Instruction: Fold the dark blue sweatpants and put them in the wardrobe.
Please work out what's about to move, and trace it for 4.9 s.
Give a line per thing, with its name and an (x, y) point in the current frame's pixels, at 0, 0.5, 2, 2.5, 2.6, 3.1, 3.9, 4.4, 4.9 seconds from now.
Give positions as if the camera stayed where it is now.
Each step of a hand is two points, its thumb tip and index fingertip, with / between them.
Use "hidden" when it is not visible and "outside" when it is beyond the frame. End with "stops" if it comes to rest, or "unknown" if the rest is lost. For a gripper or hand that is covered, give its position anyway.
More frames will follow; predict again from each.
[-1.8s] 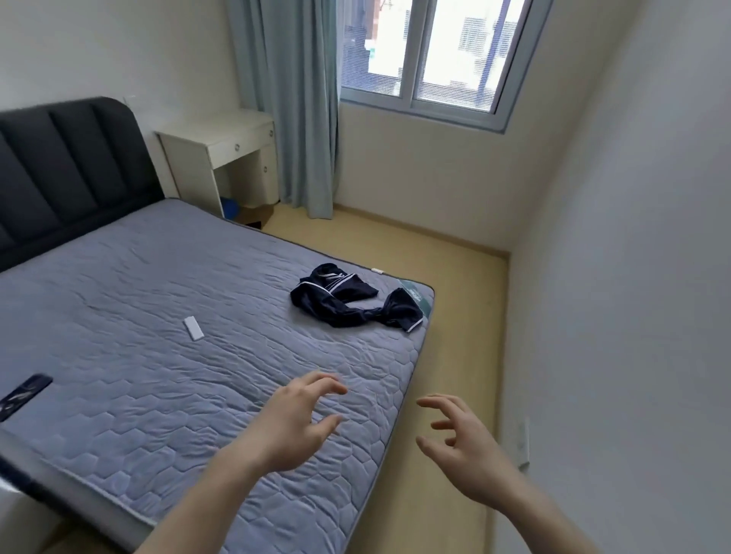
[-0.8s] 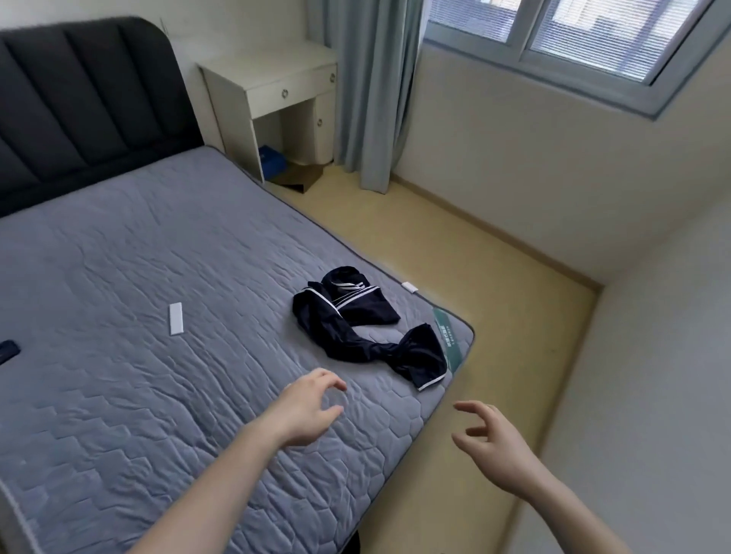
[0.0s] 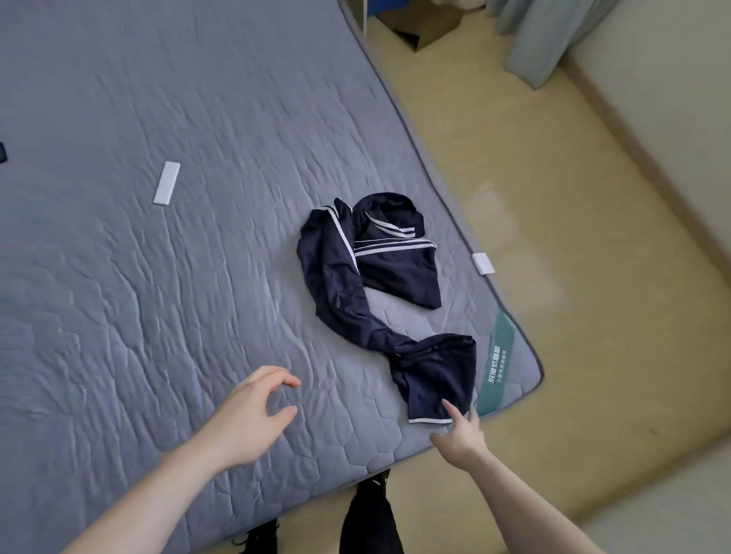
dark blue striped sweatpants: (363, 326) (365, 326) outside outside outside outside outside outside outside
left hand: (293, 404)/(301, 387) (319, 412)/(324, 400) unknown
right hand: (434, 434)/(444, 400) (403, 409)/(413, 393) outside outside outside unknown

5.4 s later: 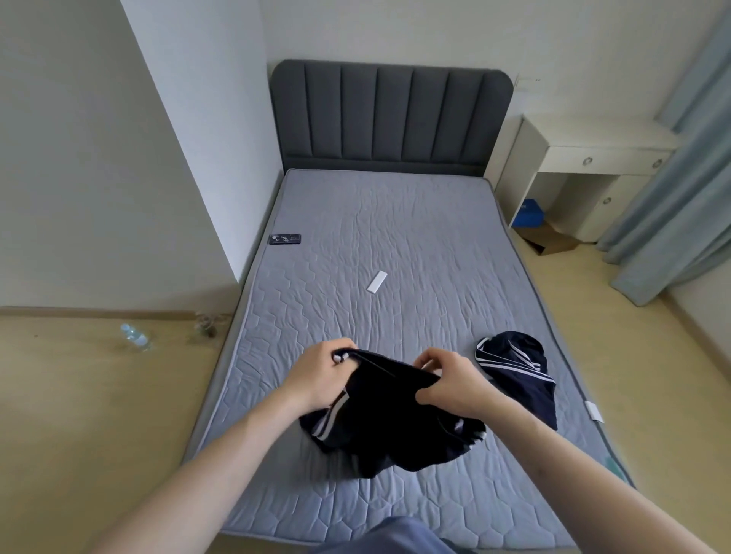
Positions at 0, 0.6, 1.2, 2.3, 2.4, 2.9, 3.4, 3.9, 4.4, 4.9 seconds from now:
dark blue striped sweatpants: (388, 417) (387, 421) (409, 237) (401, 360) (401, 381) (399, 416) (412, 402) (414, 399) (423, 395) (427, 406)
left hand: (354, 358)/(352, 369) (355, 373)/(329, 392) (382, 153)/(374, 168) (362, 412)/(368, 409) (357, 445)/(366, 442) (370, 507)/(378, 501) (442, 502)/(443, 505) (415, 437)/(413, 428) (411, 374)/(406, 366) (431, 373)/(431, 369)
right hand: (420, 398)/(416, 378) (455, 421)/(454, 421) (497, 174)/(493, 180) (449, 407)/(438, 405) (445, 443)/(434, 440) (446, 535)/(435, 526) (478, 494)/(469, 491) (444, 469)/(444, 466) (433, 452)/(439, 451) (448, 450)/(451, 448)

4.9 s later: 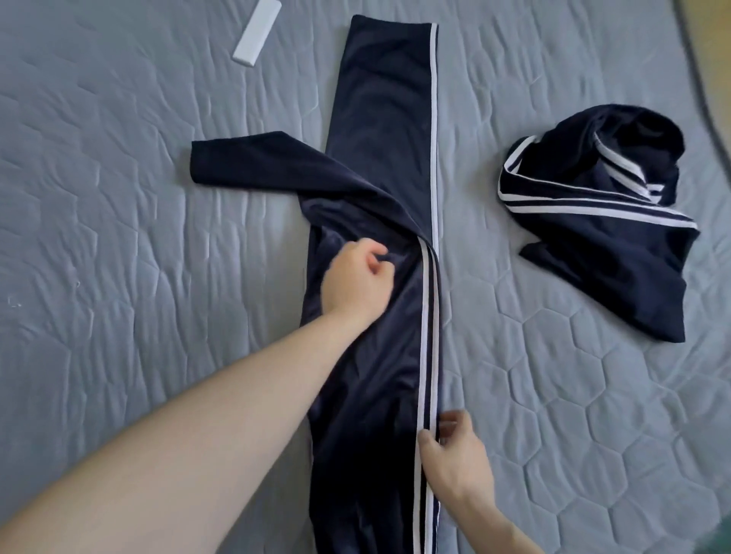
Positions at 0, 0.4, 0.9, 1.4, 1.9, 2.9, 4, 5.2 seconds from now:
dark blue striped sweatpants: (383, 331) (360, 281) (362, 257) (376, 215) (365, 201) (377, 269) (358, 370) (370, 268)
left hand: (384, 263)/(386, 250) (299, 260)/(251, 230) (305, 232)/(251, 215) (325, 259)/(246, 216) (321, 261)/(249, 218) (315, 263)/(255, 221) outside (325, 358)/(290, 346)
right hand: (425, 434)/(435, 423) (383, 255)/(401, 218) (330, 185)/(328, 175) (402, 148)/(419, 101) (369, 47)/(362, 60) (416, 281)/(438, 287) outside (404, 358)/(446, 348)

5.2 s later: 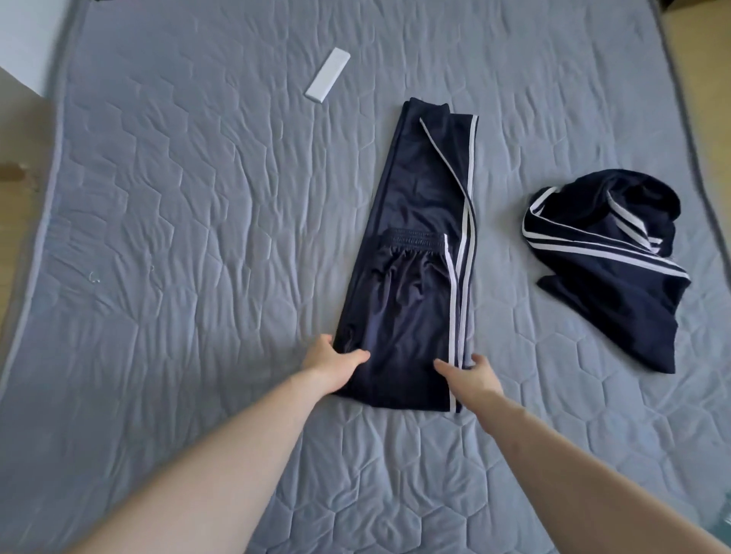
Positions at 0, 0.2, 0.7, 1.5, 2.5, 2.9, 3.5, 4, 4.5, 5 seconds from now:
dark blue striped sweatpants: (411, 280) (412, 279) (395, 441) (409, 305) (464, 441) outside hidden hidden hidden hidden
left hand: (368, 351)/(333, 340) (366, 365)/(343, 365) outside/(309, 532) (381, 343)/(352, 338) (398, 405)/(389, 402) outside unknown
right hand: (435, 359)/(469, 356) (434, 387)/(444, 384) outside (428, 371)/(456, 406) (518, 426)/(520, 408) (458, 542)/(450, 467) unknown

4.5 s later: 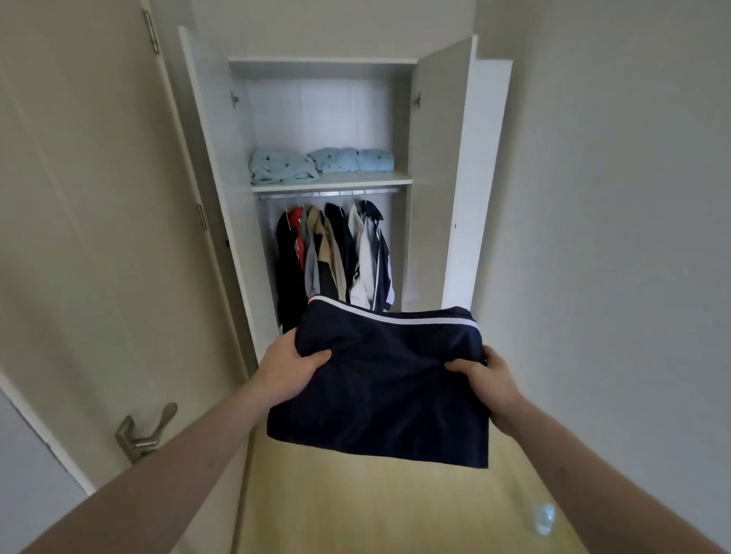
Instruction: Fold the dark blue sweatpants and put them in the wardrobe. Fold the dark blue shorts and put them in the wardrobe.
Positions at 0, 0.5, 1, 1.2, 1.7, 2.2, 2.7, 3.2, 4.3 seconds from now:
dark blue striped sweatpants: (385, 383) (328, 254) (342, 205) (354, 194) (353, 172) (341, 159) (340, 160) (363, 157) hidden
left hand: (330, 350)/(325, 334) (297, 238)/(295, 230) (317, 195)/(314, 189) (329, 186)/(327, 182) (332, 164)/(330, 162) (324, 152)/(320, 151) (342, 174)/(339, 170) (407, 215)/(413, 210) outside
right hand: (448, 363)/(456, 348) (380, 251)/(390, 244) (380, 202)/(387, 198) (385, 193)/(391, 191) (377, 169)/(380, 170) (365, 153)/(373, 150) (362, 170)/(367, 168) (423, 225)/(427, 218) outside

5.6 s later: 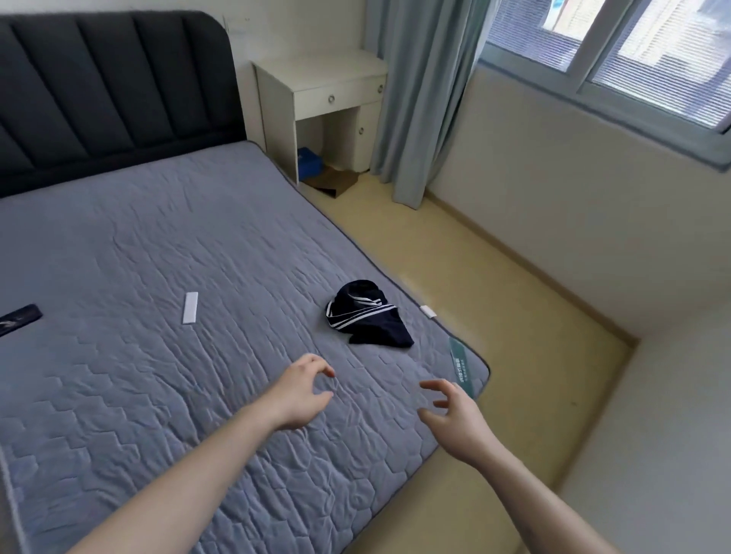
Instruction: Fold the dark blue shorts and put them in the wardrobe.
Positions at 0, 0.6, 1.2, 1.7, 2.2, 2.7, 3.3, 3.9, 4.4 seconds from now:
dark blue striped shorts: (368, 315) (368, 315) (368, 313) (363, 302) (352, 344) (340, 399) (323, 402) (268, 440) (274, 417)
left hand: (331, 391)/(334, 377) (350, 343)/(348, 335) (347, 363)/(347, 357) (333, 360)/(327, 345) (338, 377)/(337, 376) (330, 441)/(356, 420) (265, 421)/(276, 406) (273, 406)/(250, 411) (231, 383)/(232, 399)
right hand: (420, 406)/(419, 384) (407, 329)/(410, 319) (392, 336)/(406, 336) (378, 329)/(378, 323) (392, 367)/(387, 363) (371, 418)/(346, 387) (369, 408)/(375, 403) (364, 342)/(360, 344) (338, 339)/(342, 310)

